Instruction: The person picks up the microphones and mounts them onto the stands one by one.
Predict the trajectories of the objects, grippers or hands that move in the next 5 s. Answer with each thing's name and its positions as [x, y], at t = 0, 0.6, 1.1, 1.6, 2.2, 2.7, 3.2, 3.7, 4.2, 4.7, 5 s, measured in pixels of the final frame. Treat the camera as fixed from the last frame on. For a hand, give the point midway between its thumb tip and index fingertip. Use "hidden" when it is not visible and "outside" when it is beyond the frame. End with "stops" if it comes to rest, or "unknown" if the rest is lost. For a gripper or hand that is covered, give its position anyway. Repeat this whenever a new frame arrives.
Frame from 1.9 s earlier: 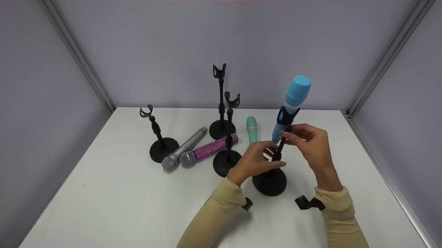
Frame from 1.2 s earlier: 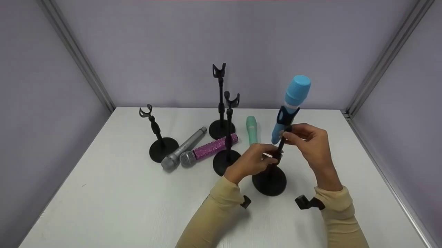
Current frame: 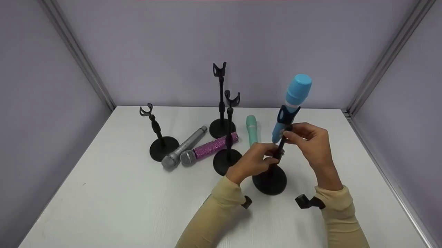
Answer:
left hand: [280, 157] [282, 156] [282, 157] [281, 156] [279, 155] [282, 156] [282, 157] [282, 157] [281, 158] [266, 169] [264, 174]
right hand: [285, 131] [285, 131] [285, 131] [285, 130] [285, 131] [284, 130] [285, 129] [285, 130] [290, 132] [284, 161] [280, 175]

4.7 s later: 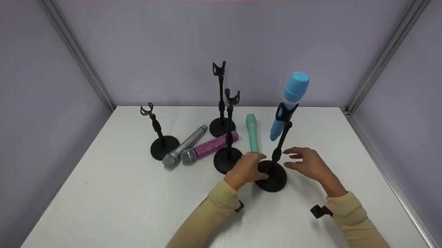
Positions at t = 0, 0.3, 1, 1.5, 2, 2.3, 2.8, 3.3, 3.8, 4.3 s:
blue microphone: [289, 103] [290, 103] [294, 103] [313, 100] [333, 93] [340, 88] [344, 83] stops
black microphone stand: [276, 154] [276, 154] [280, 155] [297, 150] [313, 143] [320, 137] [324, 132] stops
left hand: [266, 167] [264, 171] [269, 177] [282, 173] [296, 165] [302, 159] [307, 153] [307, 155] [289, 161] [254, 159]
right hand: [284, 159] [280, 173] [280, 175] [293, 172] [309, 164] [314, 159] [318, 153] [319, 154] [316, 160] [291, 154]

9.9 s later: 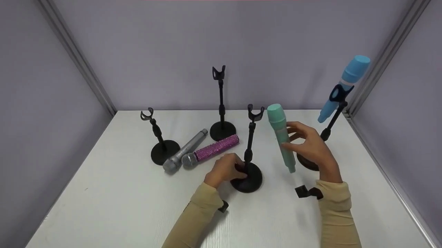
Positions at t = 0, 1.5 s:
mint green microphone: [282, 136] [283, 108]
right hand: [281, 134] [279, 108]

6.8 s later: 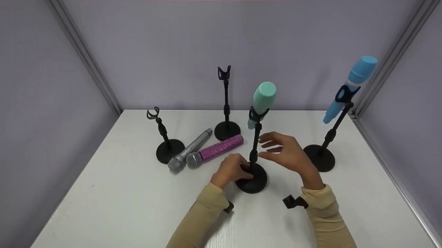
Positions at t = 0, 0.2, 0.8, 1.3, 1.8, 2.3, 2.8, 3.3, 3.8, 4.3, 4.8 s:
mint green microphone: [261, 104] [261, 104] [261, 104] [261, 104] [261, 104] [261, 104] [260, 110] [257, 127] stops
right hand: [258, 148] [254, 151] [250, 155] stops

